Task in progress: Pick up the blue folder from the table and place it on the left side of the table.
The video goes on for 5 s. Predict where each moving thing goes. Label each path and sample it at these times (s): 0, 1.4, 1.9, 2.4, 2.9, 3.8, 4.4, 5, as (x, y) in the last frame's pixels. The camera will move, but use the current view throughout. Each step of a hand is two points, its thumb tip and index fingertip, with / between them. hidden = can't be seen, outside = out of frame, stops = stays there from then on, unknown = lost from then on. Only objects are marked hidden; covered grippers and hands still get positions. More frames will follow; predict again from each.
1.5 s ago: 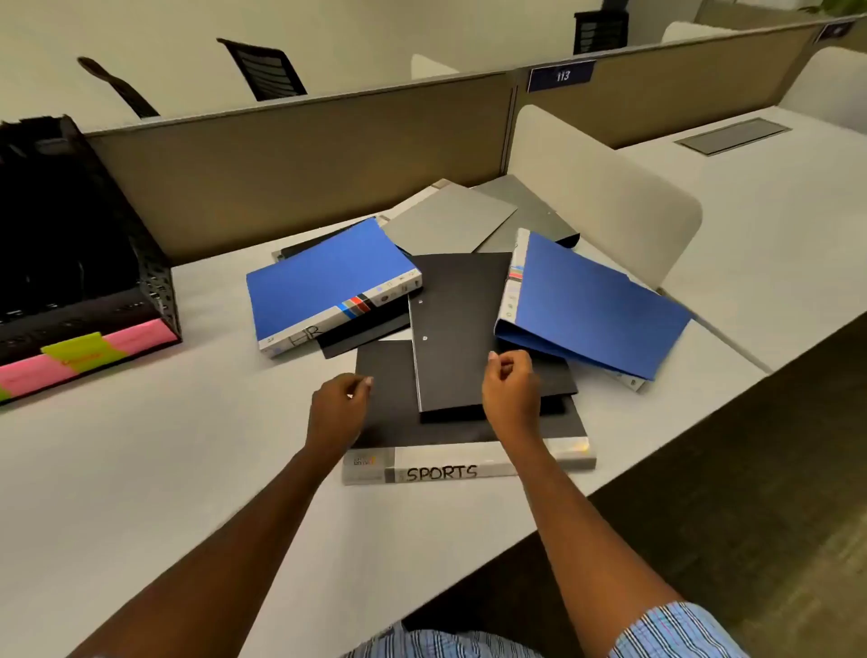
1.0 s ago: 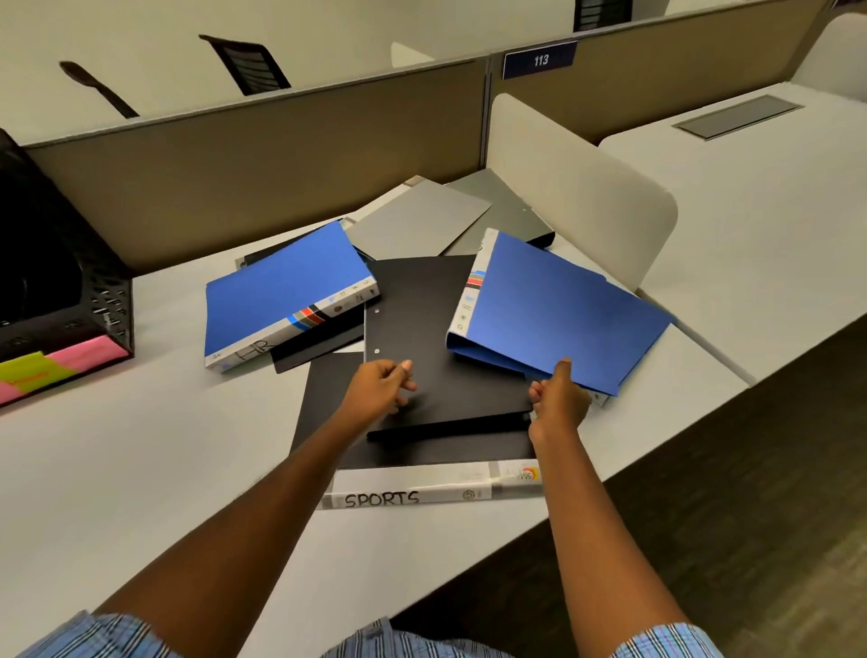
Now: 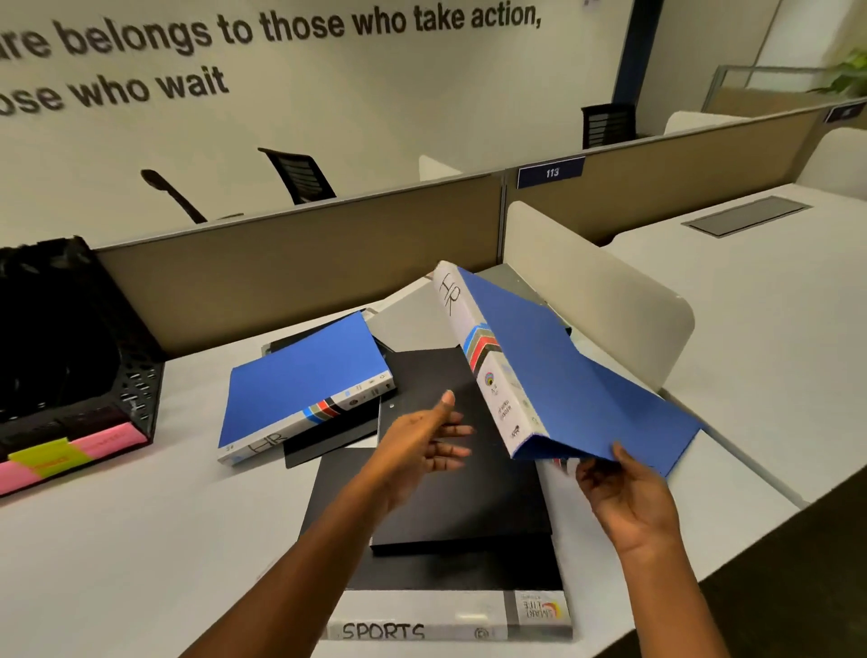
blue folder labelled HR: (535, 373) (365, 449) (133, 565) (29, 617) outside outside outside outside
left hand: (452, 392)/(464, 417) (309, 486)/(284, 450) outside outside outside outside outside outside
right hand: (613, 441)/(607, 427) (460, 469)/(473, 469) (255, 546)/(275, 580) (147, 608)/(187, 604) (93, 600)/(128, 591) outside outside outside

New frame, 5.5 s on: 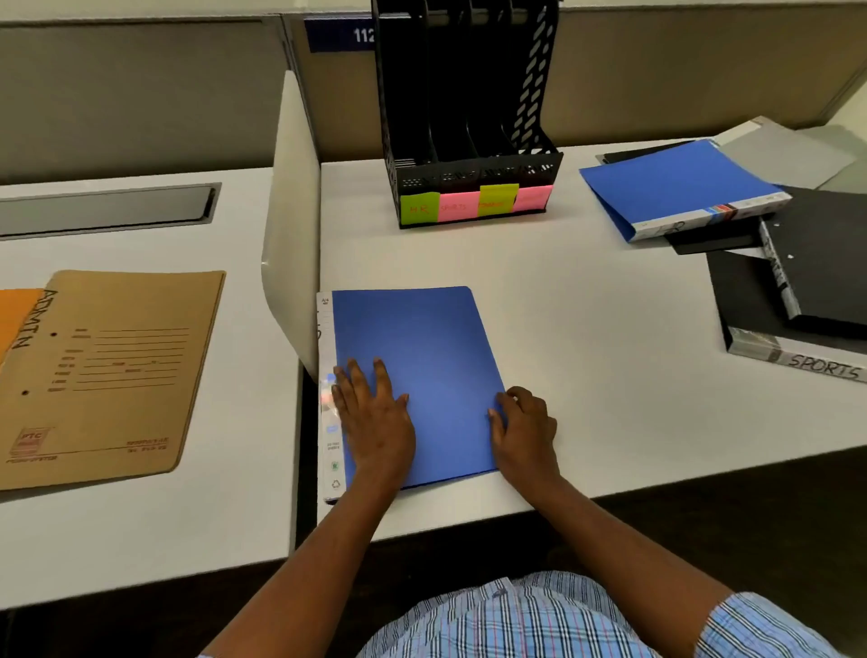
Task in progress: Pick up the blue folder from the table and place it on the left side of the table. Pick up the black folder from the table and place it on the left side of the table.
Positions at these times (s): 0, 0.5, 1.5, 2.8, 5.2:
black folder labelled SPORTS: (779, 326) (779, 326) (779, 326) (846, 327) (807, 296)
left hand: (399, 391)/(370, 357) (505, 370)/(484, 355) (743, 325)/(738, 350) (760, 308)/(726, 311) (776, 238)/(773, 232)
right hand: (496, 413)/(499, 400) (558, 419)/(562, 397) (757, 386)/(763, 372) outside outside

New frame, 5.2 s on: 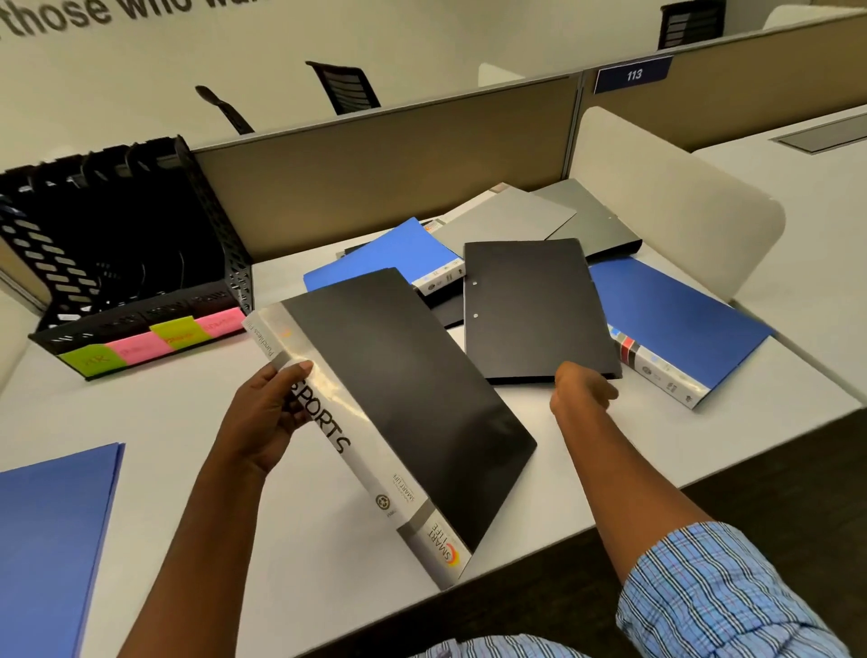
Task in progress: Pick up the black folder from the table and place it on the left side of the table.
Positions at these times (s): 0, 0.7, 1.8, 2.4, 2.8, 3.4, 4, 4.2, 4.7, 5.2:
black folder labelled SPORTS: (400, 407) (424, 409) (385, 431) (224, 485) (186, 514) (173, 532) (183, 534) (198, 510) stops
left hand: (305, 368)/(308, 360) (323, 343)/(338, 339) (310, 424)/(293, 376) (126, 488)/(134, 464) (91, 531)/(99, 512) (105, 546)/(98, 533) (125, 544)/(111, 531) (150, 522)/(154, 496) (304, 457)/(301, 461) (410, 423)/(395, 414)
right hand: (584, 369)/(593, 384) (484, 358)/(499, 385) (437, 390)/(452, 411) (322, 434)/(332, 466) (284, 468)/(302, 486) (269, 487)/(302, 479) (280, 490)/(311, 477) (289, 484)/(312, 468) (391, 431)/(396, 427) (486, 385)/(506, 402)

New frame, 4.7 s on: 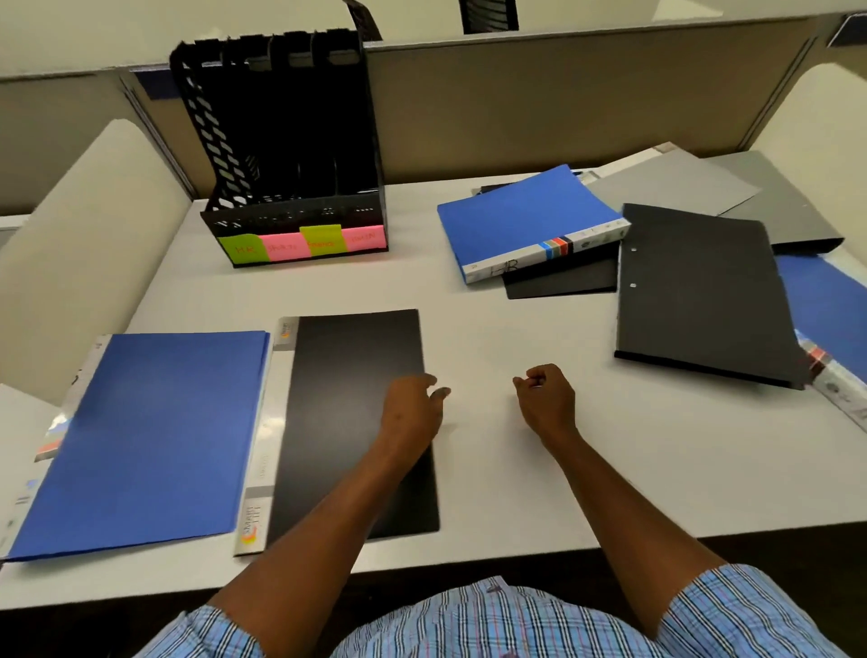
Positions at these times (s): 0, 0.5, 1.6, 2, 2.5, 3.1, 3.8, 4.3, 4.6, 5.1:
black folder labelled FINANCE: (704, 292) (704, 292) (797, 284) (822, 294) (824, 296) (739, 248) (658, 299) (552, 364) (528, 394) (514, 407)
left hand: (449, 387)/(441, 390) (562, 381)/(541, 368) (631, 345)/(610, 312) (682, 305)/(671, 230) (726, 294)/(730, 265) (765, 277)/(723, 249) (723, 320)/(682, 300) (523, 385)/(493, 351) (491, 419)/(457, 380) (471, 440)/(452, 406)
right hand: (528, 383)/(533, 380) (642, 361)/(656, 383) outside outside outside (809, 272)/(774, 302) (707, 305)/(692, 338) (628, 340)/(623, 372) (599, 372)/(599, 398) (583, 394)/(599, 398)

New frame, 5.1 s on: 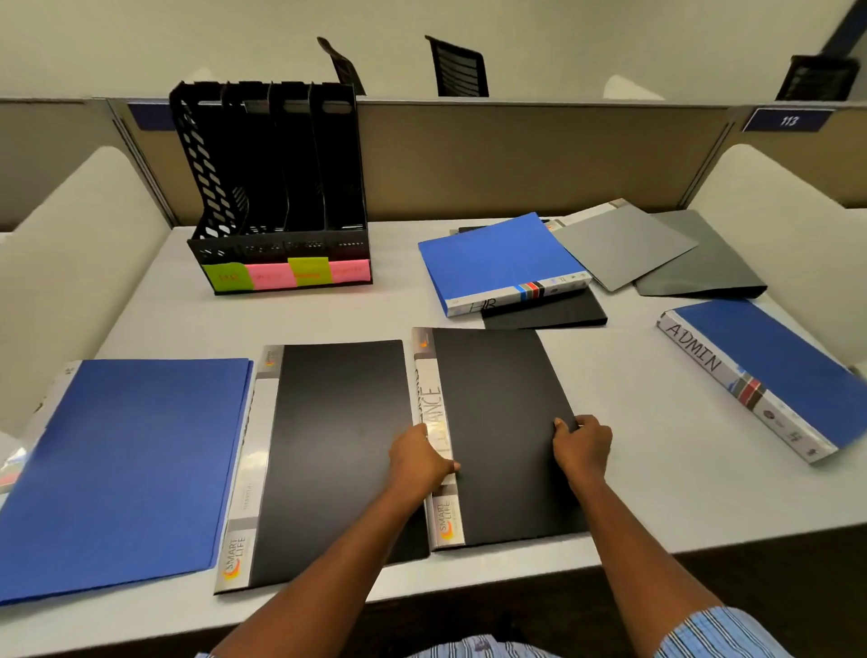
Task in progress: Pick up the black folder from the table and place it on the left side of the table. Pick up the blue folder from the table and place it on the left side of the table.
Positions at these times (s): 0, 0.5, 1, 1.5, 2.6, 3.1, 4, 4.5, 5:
blue folder labelled ADMIN: (768, 373) (768, 373) (768, 373) (768, 373) (768, 373) (761, 360) (773, 365) (805, 361) (796, 351)
left hand: (459, 466)/(440, 433) (455, 465)/(428, 435) (442, 468)/(426, 437) (535, 451)/(516, 423) (790, 421)/(733, 417) (787, 390)/(748, 404) (785, 397)/(773, 393) outside/(807, 381) outside/(852, 368)
right hand: (560, 421)/(574, 425) (555, 426)/(570, 428) (551, 429)/(566, 424) (574, 445)/(589, 435) (821, 406)/(825, 397) (820, 391)/(833, 391) (831, 406)/(817, 401) outside outside

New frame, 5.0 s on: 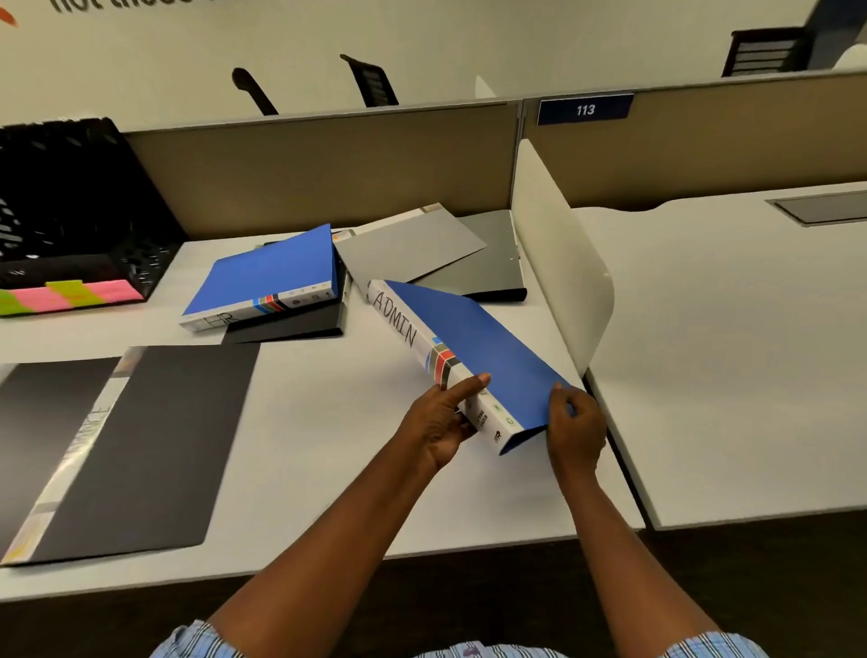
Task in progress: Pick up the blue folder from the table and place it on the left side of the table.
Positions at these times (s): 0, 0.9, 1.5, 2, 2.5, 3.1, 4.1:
blue folder labelled ADMIN: (467, 360) (417, 355) (412, 358) (353, 401) (329, 426) (332, 428) (332, 433)
left hand: (488, 381)/(471, 378) (418, 380)/(398, 373) (373, 397)/(365, 379) (264, 450)/(268, 413) (234, 470)/(241, 453) (243, 464)/(237, 447) (210, 367)/(215, 388)
right hand: (558, 386)/(549, 401) (492, 400)/(498, 399) (478, 400)/(485, 404) (416, 440)/(432, 458) (383, 465)/(403, 472) (378, 471)/(411, 463) (268, 386)/(283, 386)

